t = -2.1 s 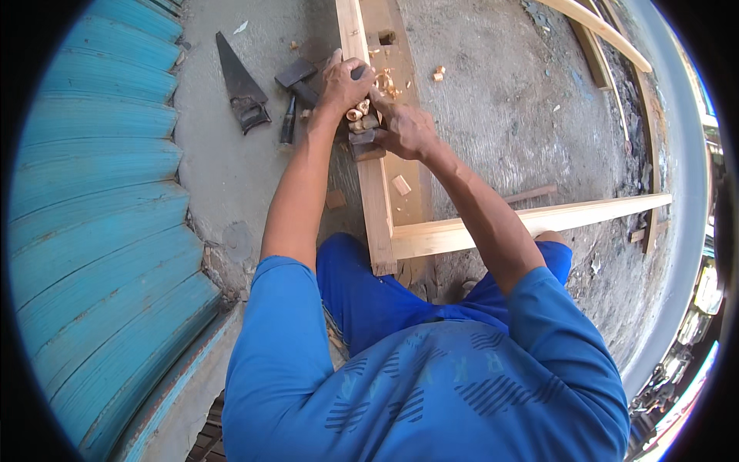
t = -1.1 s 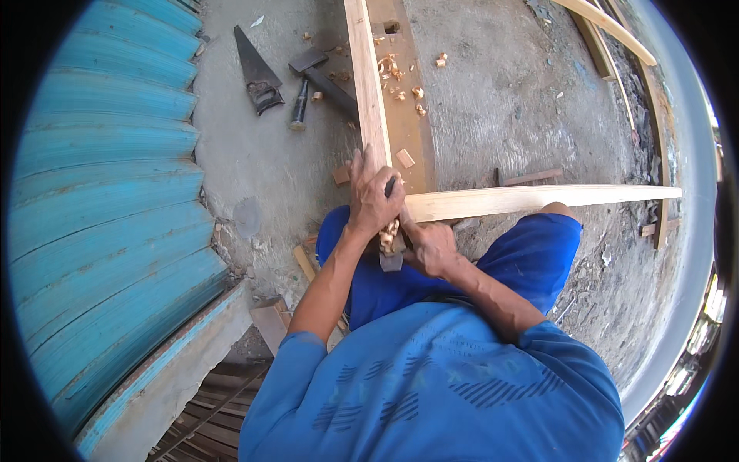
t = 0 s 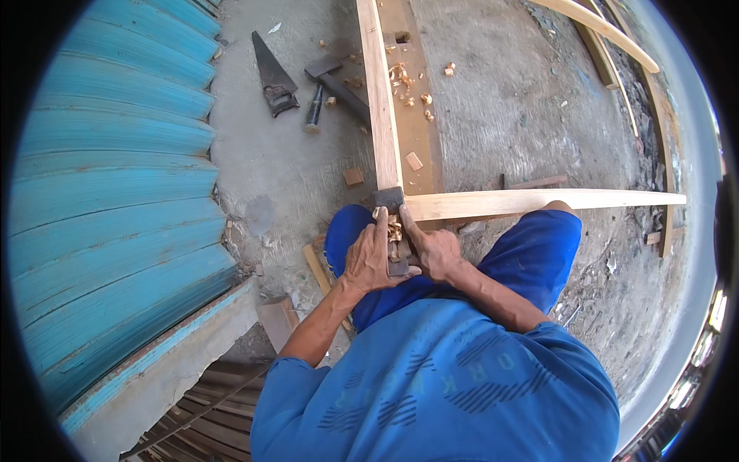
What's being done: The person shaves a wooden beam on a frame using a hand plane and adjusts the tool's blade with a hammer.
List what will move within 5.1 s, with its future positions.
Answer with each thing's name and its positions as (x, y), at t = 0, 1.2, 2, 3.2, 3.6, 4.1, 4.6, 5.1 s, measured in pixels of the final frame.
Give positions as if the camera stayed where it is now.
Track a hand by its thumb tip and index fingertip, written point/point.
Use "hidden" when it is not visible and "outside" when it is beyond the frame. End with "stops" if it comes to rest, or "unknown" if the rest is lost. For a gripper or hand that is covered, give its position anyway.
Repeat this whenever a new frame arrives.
wooden hand plane: (394, 231) (466, 134) (388, 46) (475, 158) (477, 159) (465, 152) (471, 132) (482, 130)
left hand: (418, 272)/(379, 206) (389, 226)/(379, 194) (395, 218)/(365, 193) (378, 180)/(350, 178) (366, 177)/(347, 173) (381, 177)/(345, 179) (379, 205)/(357, 194) (371, 211)/(358, 199)
right hand: (407, 247)/(405, 202) (466, 145)/(465, 126) (384, 44)/(389, 42) (472, 158)/(474, 153) (478, 159)/(479, 151) (473, 150)/(470, 142) (477, 127)/(467, 141) (489, 130)/(477, 133)

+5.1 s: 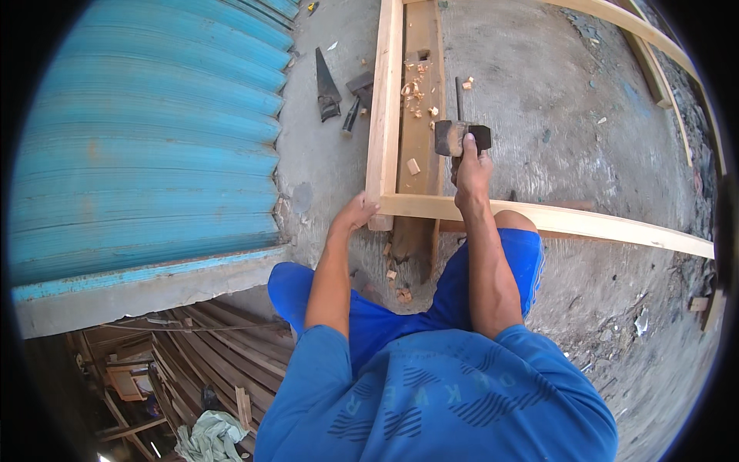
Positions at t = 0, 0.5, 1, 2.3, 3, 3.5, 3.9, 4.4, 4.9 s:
wooden hand plane: (462, 137) (452, 144) (499, 142) (464, 260) (414, 229) (441, 208) (421, 207) (411, 206) (398, 218)
left hand: (380, 207)/(376, 195) (383, 208)/(379, 193) (372, 129)/(355, 117) (409, 153)/(422, 137) (452, 188)/(475, 158) (476, 216)/(501, 206) (459, 219)/(483, 213) (453, 217)/(478, 212) (446, 229)/(470, 230)
right hand: (467, 137)/(459, 141) (459, 141)/(454, 150) (506, 139)/(502, 150) (449, 273)/(462, 269) (391, 224)/(432, 254) (417, 216)/(456, 227) (400, 195)/(440, 221) (396, 196)/(436, 219) (391, 206)/(428, 230)

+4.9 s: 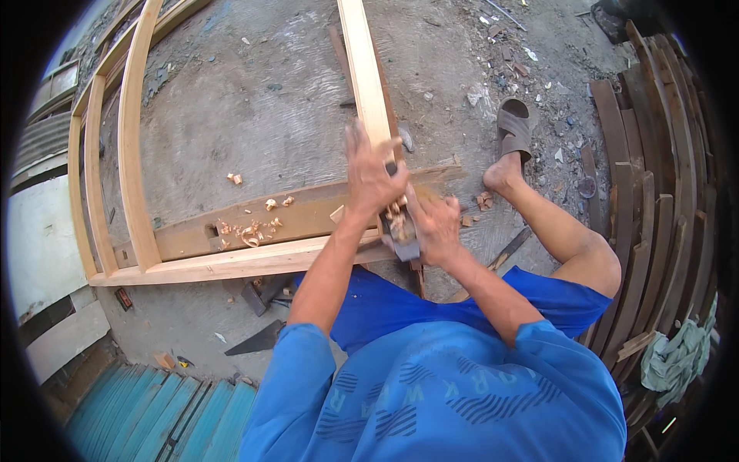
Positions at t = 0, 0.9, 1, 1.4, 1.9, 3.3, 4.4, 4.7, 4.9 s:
wooden hand plane: (400, 219) (392, 236) (393, 243) (385, 239) (385, 149) (370, 148) (365, 170) (483, 133) (511, 147)
left hand: (396, 161)/(389, 134) (391, 176)/(383, 150) (392, 175)/(387, 148) (382, 180)/(377, 154) (365, 100)/(304, 68) (355, 90)/(320, 60) (362, 109)/(338, 77) (354, 205)/(333, 180) (409, 258)/(392, 226)
right hand: (388, 231)/(404, 178) (381, 248)/(401, 193) (379, 246)/(401, 192) (382, 248)/(393, 201) (376, 182)/(395, 118) (381, 164)/(393, 107) (394, 179)/(382, 130) (485, 137)/(476, 119) (527, 156)/(505, 152)

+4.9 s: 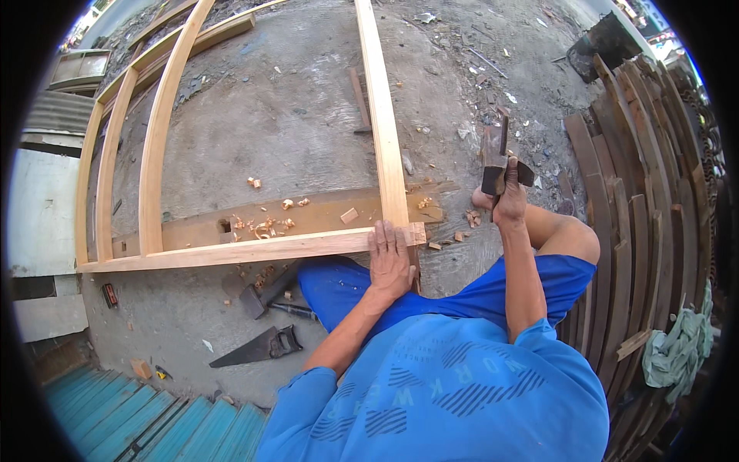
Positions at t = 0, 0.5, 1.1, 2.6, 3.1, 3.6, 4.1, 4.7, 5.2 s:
wooden hand plane: (499, 156) (481, 163) (448, 164) (335, 197) (342, 206) (341, 203) (382, 134) (409, 90) (292, 219)
dark wooden mallet: (266, 293) (266, 293) (266, 293) (266, 293) (267, 304) (271, 338) (251, 325) stops
left hand: (412, 259)/(399, 227) (399, 261)/(393, 230) (378, 261)/(363, 227) (297, 304)/(272, 298) (291, 292)/(282, 285) (296, 321)/(281, 317) (275, 235)/(243, 231) (215, 231)/(188, 243) (176, 251)/(154, 265)
right hand: (511, 161)/(494, 161) (498, 165)/(483, 164) (463, 159)/(454, 161) (336, 199)/(335, 183) (341, 203)/(341, 193) (338, 196)/(340, 193) (428, 127)/(390, 139) (451, 93)/(415, 97) (289, 213)/(293, 214)

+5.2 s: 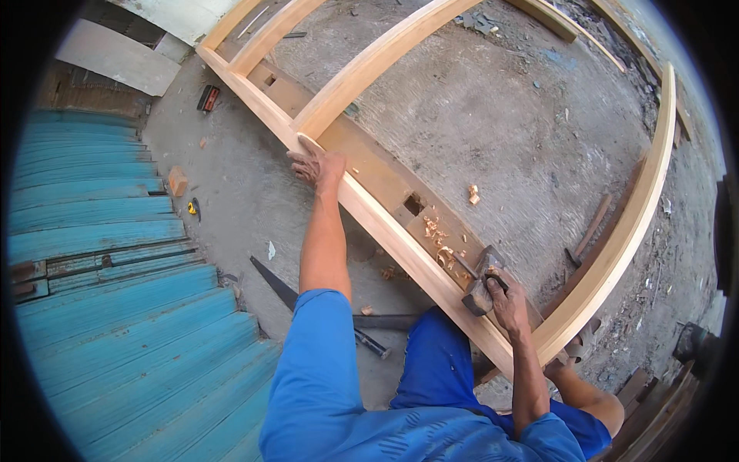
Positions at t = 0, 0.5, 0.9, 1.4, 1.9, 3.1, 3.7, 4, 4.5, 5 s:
wooden hand plane: (484, 281) (473, 273) (470, 268) (403, 152) (382, 51) (430, 32) (364, 90) (322, 126) (291, 140) (324, 180)
left hand: (335, 154)/(296, 139) (329, 155)/(297, 139) (333, 158)/(302, 140) (329, 162)/(299, 143) (321, 178)/(290, 157) (332, 165)/(299, 147) (359, 183)/(340, 181) (323, 201)/(260, 182) (318, 147)/(275, 134) (354, 190)/(303, 167)
right hand: (490, 278)/(486, 275) (462, 268)/(475, 273) (459, 258)/(468, 262) (397, 148)/(408, 151) (383, 37)/(384, 60) (434, 13)/(434, 33) (369, 77)/(372, 80) (335, 156)/(321, 102) (311, 148)/(291, 122) (343, 185)/(319, 146)

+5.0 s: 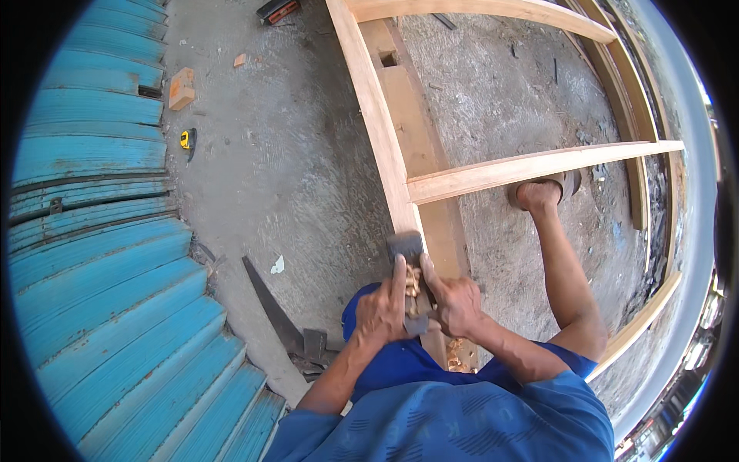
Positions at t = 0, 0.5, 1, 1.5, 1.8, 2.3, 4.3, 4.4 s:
wooden hand plane: (411, 283) (388, 139) (388, 152) (411, 165) (426, 320) (454, 361) (434, 346) (432, 346)
left hand: (437, 316)/(392, 246) (417, 183)/(367, 116) (417, 206)/(370, 129) (410, 191)/(396, 152) (420, 308)/(416, 302) (445, 345)/(439, 348) (431, 353)/(438, 343) (432, 352)/(437, 344)
right hand: (425, 297)/(426, 239) (409, 166)/(401, 116) (412, 187)/(406, 130) (417, 191)/(422, 131) (432, 340)/(441, 300) (487, 374)/(505, 346) (499, 351)/(503, 350) (499, 350)/(503, 350)

